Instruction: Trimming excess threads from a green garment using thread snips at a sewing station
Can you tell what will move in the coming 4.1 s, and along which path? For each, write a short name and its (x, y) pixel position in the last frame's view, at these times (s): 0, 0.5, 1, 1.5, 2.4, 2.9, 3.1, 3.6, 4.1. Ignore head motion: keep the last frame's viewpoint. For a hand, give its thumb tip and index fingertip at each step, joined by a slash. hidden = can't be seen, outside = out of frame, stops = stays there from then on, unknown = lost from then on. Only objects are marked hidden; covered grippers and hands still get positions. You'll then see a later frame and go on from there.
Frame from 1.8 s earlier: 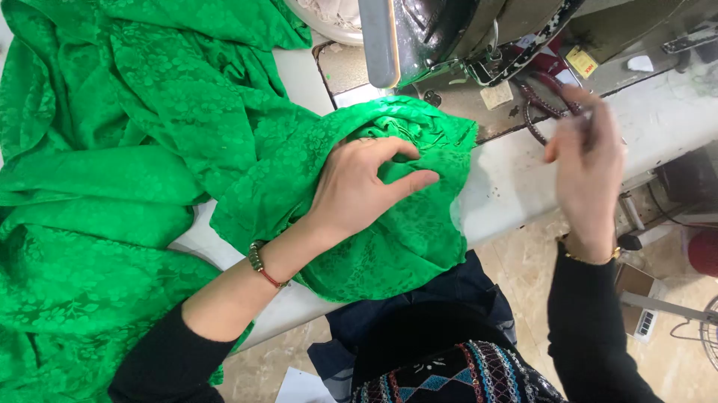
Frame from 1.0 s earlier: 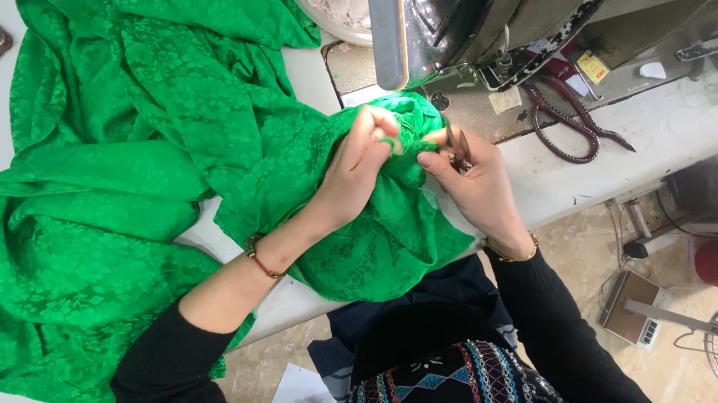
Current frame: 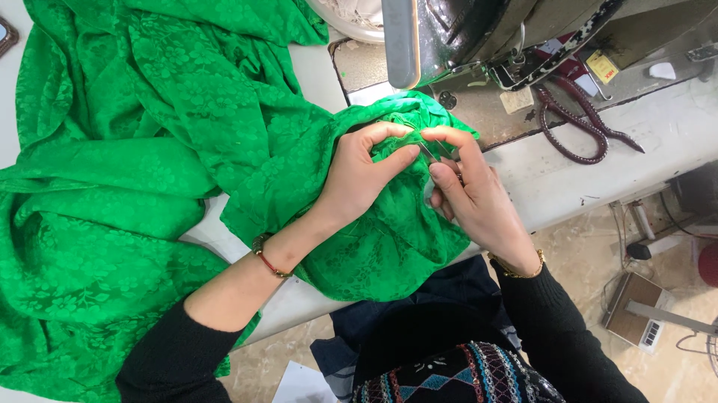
metal thread snips: (440, 160) (441, 158) (459, 152) (441, 165) (441, 165) (469, 163) (466, 160) (629, 125) (505, 184)
left hand: (417, 147)/(411, 138) (420, 150)/(413, 140) (423, 157)/(417, 156) (419, 154)/(413, 149) (419, 156)/(415, 151) (420, 159)/(419, 155) (421, 163)/(417, 159) (423, 156)/(414, 153) (420, 153)/(419, 144)
right hand: (435, 166)/(425, 136) (437, 163)/(427, 140) (458, 147)/(439, 140) (436, 169)/(425, 140) (438, 172)/(423, 144) (427, 167)/(439, 150) (428, 158)/(437, 159) (610, 106)/(593, 118) (500, 174)/(490, 144)

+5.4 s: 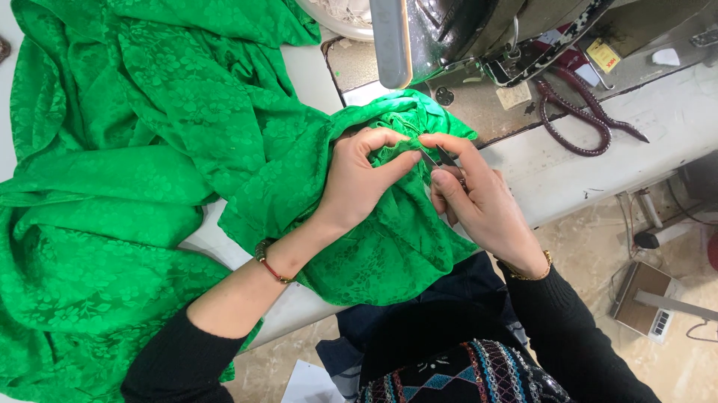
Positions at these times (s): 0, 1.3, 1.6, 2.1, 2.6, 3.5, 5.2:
green floral satin garment: (249, 149) (253, 148) (263, 142) (267, 140) (261, 143) (246, 143) (277, 113)
metal thread snips: (442, 166) (456, 164) (461, 169) (474, 169) (487, 193) (443, 160) hidden
left hand: (418, 153)/(412, 153) (424, 168)/(413, 164) (426, 171)/(423, 166) (424, 168)/(423, 161) (446, 165)/(451, 177) (416, 152)/(420, 148) (431, 156)/(435, 146)
right hand: (440, 172)/(422, 145) (453, 163)/(433, 155) (434, 170)/(428, 146) (434, 169)/(437, 162) (466, 169)/(461, 167) (439, 162)/(431, 134) outside

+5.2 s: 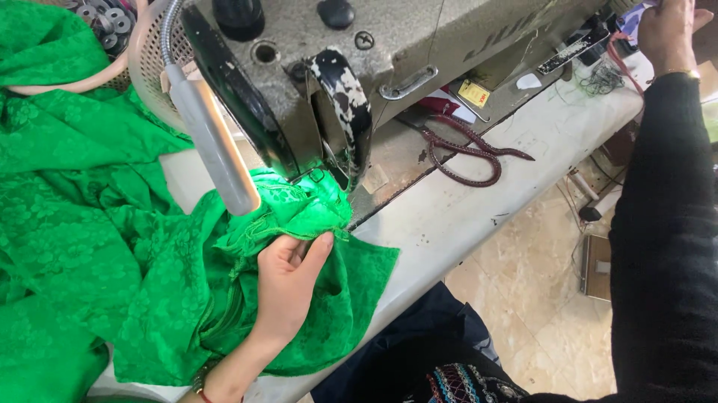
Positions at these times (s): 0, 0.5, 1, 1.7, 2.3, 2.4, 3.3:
green floral satin garment: (146, 246) (143, 245) (113, 278) (106, 287) (106, 288) (108, 287) (103, 291)
left hand: (328, 237)/(333, 224) (326, 238)/(329, 221) (312, 230)/(288, 258) (307, 238)/(307, 232) (307, 237)/(305, 225) (307, 237)/(306, 225) (319, 250)/(315, 234)
right hand: (664, 19)/(656, 2) (660, 16)/(662, 9) (590, 103)/(578, 124) (331, 256)/(311, 224) (325, 263)/(307, 228) (326, 262)/(306, 228) (337, 244)/(319, 230)

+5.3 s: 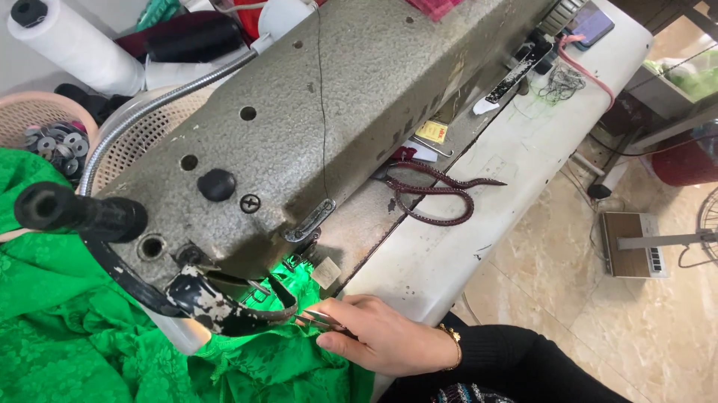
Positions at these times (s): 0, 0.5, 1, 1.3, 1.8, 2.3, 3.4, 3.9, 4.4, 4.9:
green floral satin garment: (157, 358) (153, 364) (133, 381) outside outside outside outside stops
metal thread snips: (328, 325) (329, 325) (331, 319) (337, 313) (396, 294) (415, 284) (394, 281) (328, 328) (326, 321) (331, 323)
right hand: (320, 341)/(313, 322) (318, 338)/(307, 322) (321, 344)/(309, 311) (318, 332)/(318, 310) (371, 301)/(375, 300) (387, 284)/(397, 285) (391, 293)/(376, 257) (326, 334)/(299, 305) (327, 331)/(305, 308) (332, 334)/(309, 299)

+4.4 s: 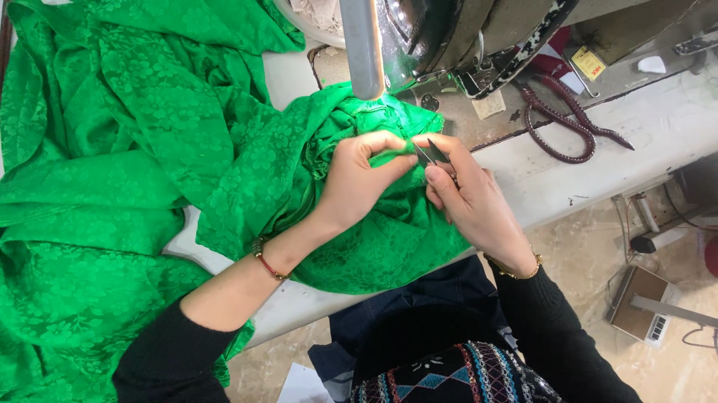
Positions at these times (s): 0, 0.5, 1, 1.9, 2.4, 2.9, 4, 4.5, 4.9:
metal thread snips: (435, 161) (443, 163) (452, 152) (457, 134) (486, 142) (478, 166) (433, 159) stops
left hand: (415, 155)/(413, 158) (402, 142)/(415, 148) (401, 134)/(397, 163) (399, 134)/(393, 164) (410, 151)/(414, 152) (414, 159)/(416, 149) (412, 146)/(413, 145) (411, 150)/(412, 146) (407, 154)/(407, 147)
right hand: (434, 169)/(419, 143) (442, 172)/(430, 134) (432, 160)/(434, 154) (453, 133)/(436, 131) (474, 137)/(465, 121) (449, 152)/(453, 145) (431, 165)/(416, 141) (429, 166)/(411, 137) (427, 167)/(410, 139)

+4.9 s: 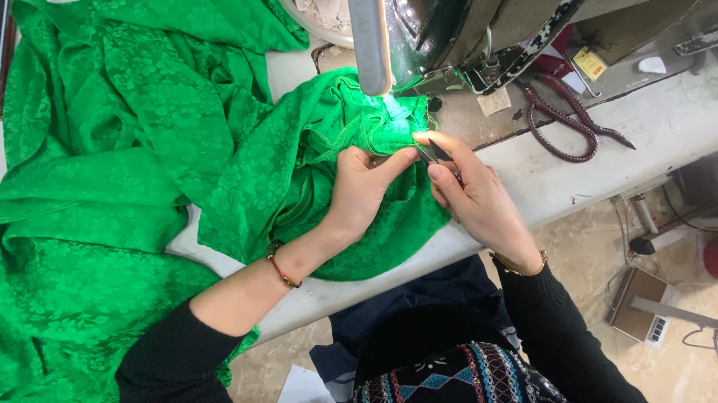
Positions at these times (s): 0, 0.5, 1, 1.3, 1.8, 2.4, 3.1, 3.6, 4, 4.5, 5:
metal thread snips: (438, 159) (438, 159) (439, 160) (441, 159) (452, 148) (440, 150) (441, 149) (442, 152) (459, 144) (460, 160) (468, 157)
left hand: (412, 153)/(413, 147) (409, 156)/(412, 151) (410, 156)/(413, 153) (412, 157)/(414, 153) (417, 150)/(423, 151) (416, 153)/(422, 155) (418, 154)/(424, 156) (416, 156)/(423, 159) (418, 153)/(426, 155) (413, 164)/(417, 169) (418, 158)/(428, 142)
right hand: (434, 166)/(416, 139) (434, 167)/(419, 138) (437, 166)/(421, 138) (438, 164)/(421, 140) (457, 152)/(438, 129) (430, 161)/(433, 134) (434, 157)/(434, 134) (432, 159)/(436, 136) (456, 137)/(451, 131) (427, 162)/(421, 139) (432, 153)/(432, 151)

